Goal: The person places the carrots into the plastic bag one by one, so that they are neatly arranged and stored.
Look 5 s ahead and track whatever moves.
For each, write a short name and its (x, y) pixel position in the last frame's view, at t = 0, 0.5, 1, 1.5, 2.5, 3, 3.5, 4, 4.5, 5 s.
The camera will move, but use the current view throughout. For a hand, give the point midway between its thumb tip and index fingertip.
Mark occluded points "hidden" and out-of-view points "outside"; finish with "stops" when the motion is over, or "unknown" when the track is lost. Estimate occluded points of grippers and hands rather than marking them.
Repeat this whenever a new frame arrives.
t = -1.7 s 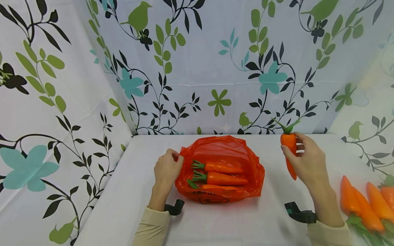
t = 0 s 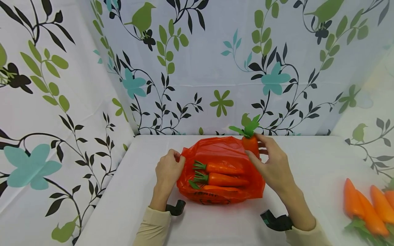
orange carrot with green leaves: (252, 150) (242, 147) (234, 148) (227, 150) (221, 156) (218, 159) stops
right hand: (248, 144) (236, 144) (227, 144) (221, 148) (217, 157) (216, 159) stops

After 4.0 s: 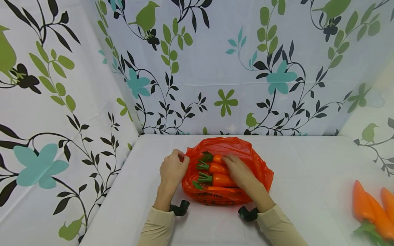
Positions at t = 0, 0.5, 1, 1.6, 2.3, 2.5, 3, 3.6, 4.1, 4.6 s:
right hand: (221, 162) (222, 163) (222, 160) (220, 158) (224, 156) (227, 155) (236, 157) (252, 158) (264, 154) (292, 149)

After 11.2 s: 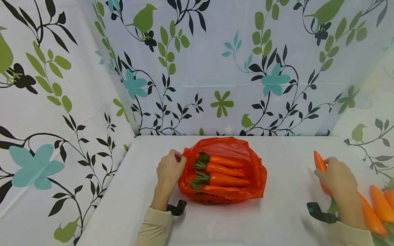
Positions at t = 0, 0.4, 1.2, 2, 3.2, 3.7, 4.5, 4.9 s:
orange carrot with green leaves: (323, 173) (318, 167) (306, 157) (292, 152) (281, 147) (279, 147) (255, 145) (243, 147)
right hand: (318, 168) (315, 162) (301, 156) (287, 151) (277, 146) (274, 143) (251, 144) (236, 146)

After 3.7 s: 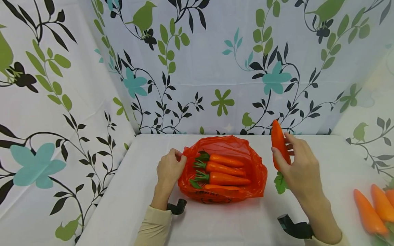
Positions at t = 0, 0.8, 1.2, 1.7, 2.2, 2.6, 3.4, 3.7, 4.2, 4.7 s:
orange carrot with green leaves: (280, 146) (256, 144) (242, 145) (228, 148) (221, 150) (216, 151) (215, 154) (215, 155) (216, 156) (217, 158)
right hand: (275, 142) (251, 143) (237, 145) (223, 148) (218, 151) (214, 154) (214, 156) (214, 157) stops

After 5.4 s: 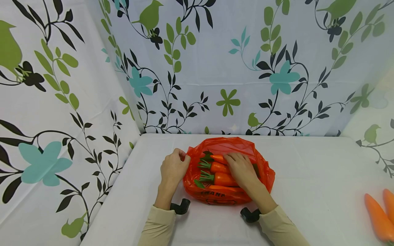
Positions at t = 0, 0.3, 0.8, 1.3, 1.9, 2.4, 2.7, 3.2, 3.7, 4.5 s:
right hand: (222, 159) (222, 159) (222, 157) (224, 152) (231, 147) (241, 144) (248, 141) (262, 138) (273, 138) (295, 139)

